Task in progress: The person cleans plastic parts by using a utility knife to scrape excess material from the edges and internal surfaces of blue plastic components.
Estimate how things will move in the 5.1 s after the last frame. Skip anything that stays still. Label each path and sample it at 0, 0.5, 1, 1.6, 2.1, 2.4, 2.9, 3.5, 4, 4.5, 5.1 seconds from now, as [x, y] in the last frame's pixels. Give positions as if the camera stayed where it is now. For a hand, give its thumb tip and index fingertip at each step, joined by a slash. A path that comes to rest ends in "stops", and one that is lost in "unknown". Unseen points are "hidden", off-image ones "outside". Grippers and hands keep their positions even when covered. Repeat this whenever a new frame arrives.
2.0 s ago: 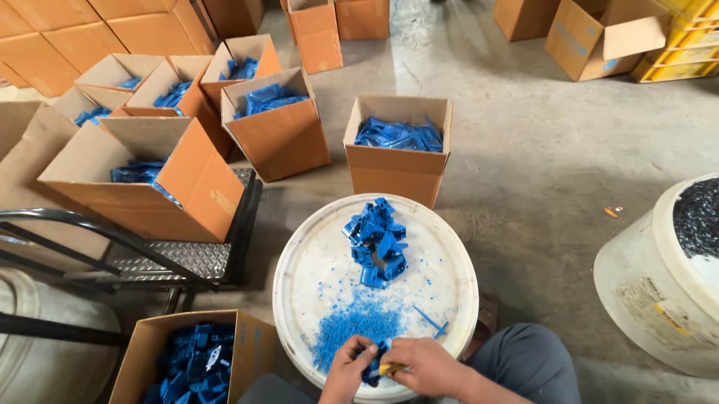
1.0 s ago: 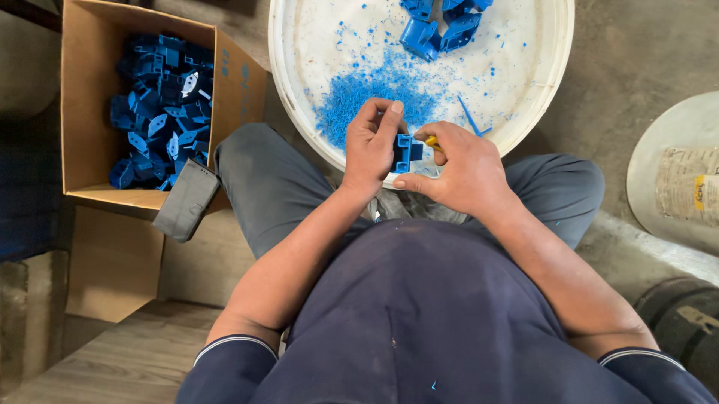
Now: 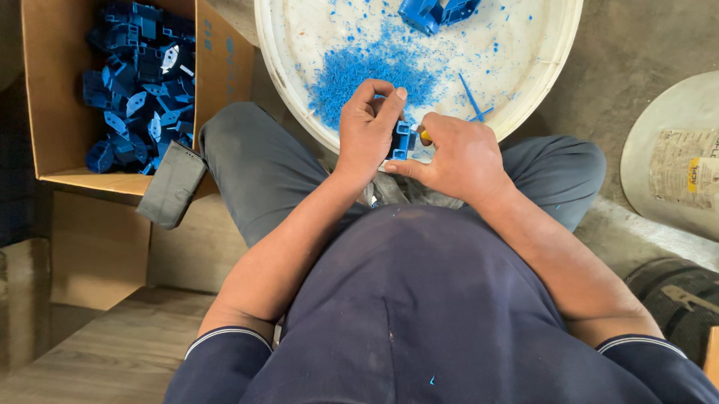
blue plastic component: [401, 140] [404, 135] [407, 131] [414, 112] stops
yellow utility knife: [425, 135] [423, 151] [427, 152] [456, 103] [439, 102] [441, 102] [439, 106] [440, 105] [441, 107] [440, 105] [440, 112]
left hand: [401, 92]/[398, 98] [402, 87]/[396, 97] [401, 86]/[394, 91] [395, 69]/[410, 88] [399, 65]/[407, 80] [401, 73]/[404, 89] [405, 72]/[405, 91] [406, 75]/[410, 90] [409, 74]/[412, 91] [408, 74]/[414, 87] [414, 75]/[401, 104]
right hand: [390, 172]/[428, 138] [391, 166]/[419, 151] [395, 164]/[437, 161] [427, 116]/[444, 107] [401, 131]/[438, 110] [401, 131]/[443, 114] [399, 131]/[440, 113] [397, 132]/[442, 115] [398, 132]/[442, 116] [395, 137]/[442, 114] [394, 136]/[442, 123]

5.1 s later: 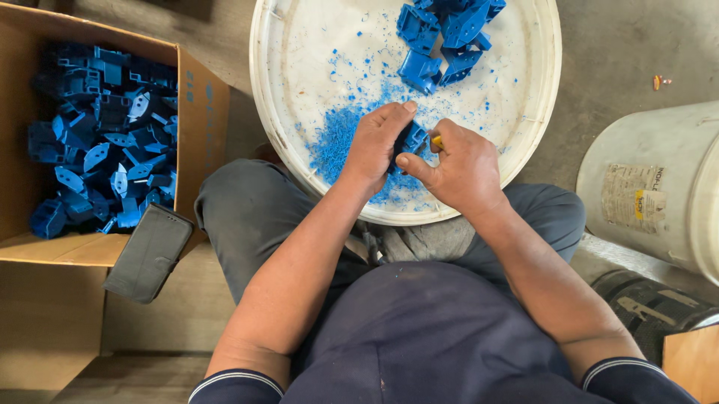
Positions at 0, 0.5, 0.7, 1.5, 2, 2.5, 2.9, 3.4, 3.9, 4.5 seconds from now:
blue plastic component: [411, 140] [408, 136] [406, 131] [412, 133] [398, 148] [379, 124] [408, 98] [410, 101] [409, 113] [409, 130]
yellow utility knife: [437, 140] [432, 151] [437, 137] [432, 137] [435, 130] [439, 122] [443, 115] [436, 123] [441, 123] [433, 125]
left hand: [410, 104]/[398, 132] [400, 99]/[399, 127] [385, 93]/[386, 124] [400, 98]/[395, 129] [390, 117]/[378, 138] [373, 119]/[377, 110] [400, 110]/[401, 91] [403, 110]/[403, 95] [402, 90]/[404, 91] [409, 89]/[408, 112]
right hand: [395, 165]/[437, 149] [403, 155]/[429, 163] [403, 155]/[435, 146] [401, 154]/[435, 147] [409, 154]/[409, 148] [419, 150]/[406, 135] [406, 135]/[439, 117] [405, 133]/[438, 135] [405, 143]/[435, 127] [393, 174]/[432, 129]

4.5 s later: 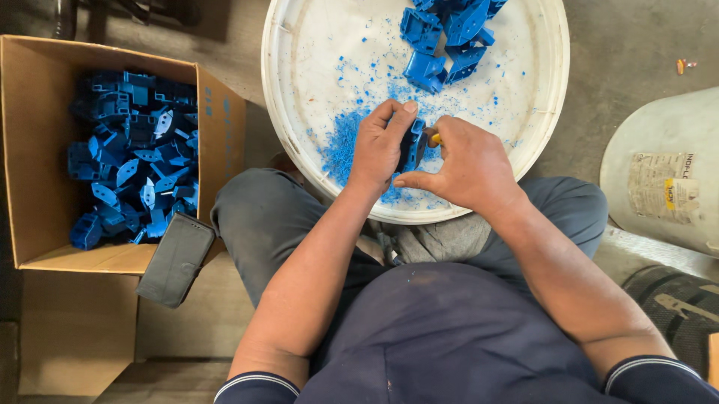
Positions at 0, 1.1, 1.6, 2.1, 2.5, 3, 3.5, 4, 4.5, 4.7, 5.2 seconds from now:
blue plastic component: [412, 145] [410, 144] [411, 143] [408, 139] [403, 134] [398, 120] [400, 124] [401, 119] [406, 144] [405, 144] [405, 135]
yellow utility knife: [435, 139] [430, 146] [429, 146] [425, 154] [422, 162] [438, 139] [431, 143] [432, 140] [448, 128] [443, 132] [437, 146]
left hand: [410, 106]/[411, 127] [411, 103]/[408, 126] [410, 103]/[407, 127] [408, 99]/[405, 124] [396, 98]/[395, 123] [372, 93]/[380, 93] [377, 100]/[384, 96] [375, 91]/[386, 96] [397, 103]/[402, 117] [395, 104]/[398, 119] [386, 95]/[388, 110]
right hand: [397, 189]/[434, 142] [394, 184]/[428, 145] [395, 179]/[424, 150] [393, 179]/[427, 157] [393, 173]/[425, 169] [403, 157]/[434, 154] [404, 148]/[432, 152] [427, 142]/[429, 148] [421, 116]/[438, 117] [420, 130]/[435, 129] [408, 164]/[426, 142]

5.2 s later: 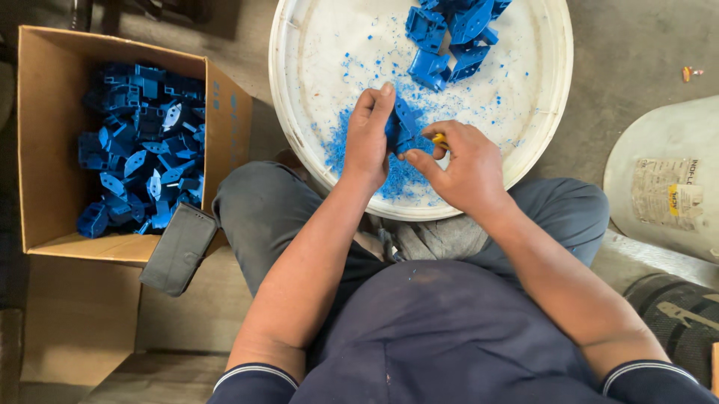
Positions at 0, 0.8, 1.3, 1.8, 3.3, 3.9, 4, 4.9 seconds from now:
yellow utility knife: [438, 139] [429, 137] [429, 137] [429, 136] [427, 152] [428, 153] [428, 157] [370, 150]
left hand: [389, 89]/[391, 104] [399, 92]/[394, 107] [400, 92]/[395, 109] [404, 93]/[394, 112] [420, 110]/[401, 123] [414, 106]/[404, 116] [412, 106]/[405, 111] unknown
right hand: [409, 157]/[428, 136] [401, 155]/[430, 142] [402, 154]/[429, 143] [403, 153]/[426, 136] [398, 172]/[431, 157] [395, 173]/[431, 159] [398, 172]/[432, 161] [359, 159]/[361, 154]

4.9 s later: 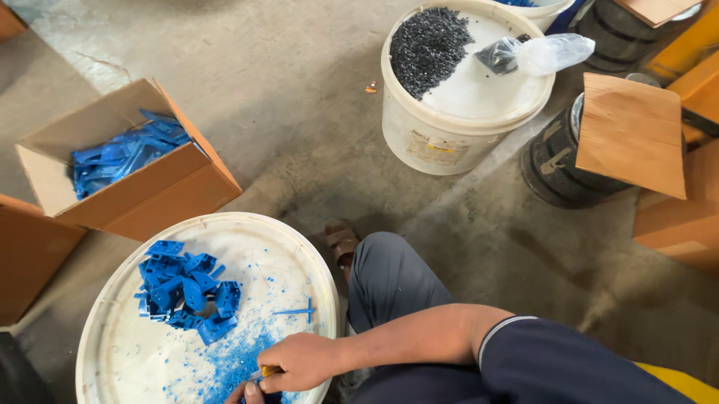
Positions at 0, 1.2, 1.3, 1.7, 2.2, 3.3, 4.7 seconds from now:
yellow utility knife: [270, 370] [301, 366] [302, 365] [303, 365] [308, 372] [305, 364] [314, 372]
right hand: [263, 389]/[270, 376] outside/[302, 369] outside/[304, 366] [302, 403]/[308, 362] [300, 402]/[308, 369] [301, 401]/[308, 366] [302, 397]/[321, 369]

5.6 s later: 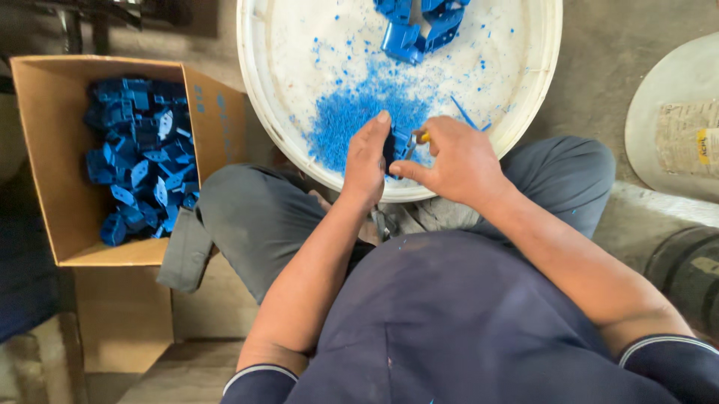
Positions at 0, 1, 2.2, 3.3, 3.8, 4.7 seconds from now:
blue plastic component: [399, 147] [401, 152] [396, 147] [392, 138] [387, 149] [386, 156]
yellow utility knife: [424, 138] [422, 143] [424, 160] [417, 150] [412, 146] [398, 155]
left hand: [381, 116]/[387, 139] [387, 120]/[394, 136] [384, 116]/[389, 134] [390, 140]/[383, 133] [377, 113]/[383, 129] [385, 117]/[382, 138]
right hand: [396, 173]/[423, 140] [391, 186]/[420, 143] [396, 168]/[425, 168] [393, 156]/[423, 160] [411, 146]/[414, 153] [400, 157]/[400, 156]

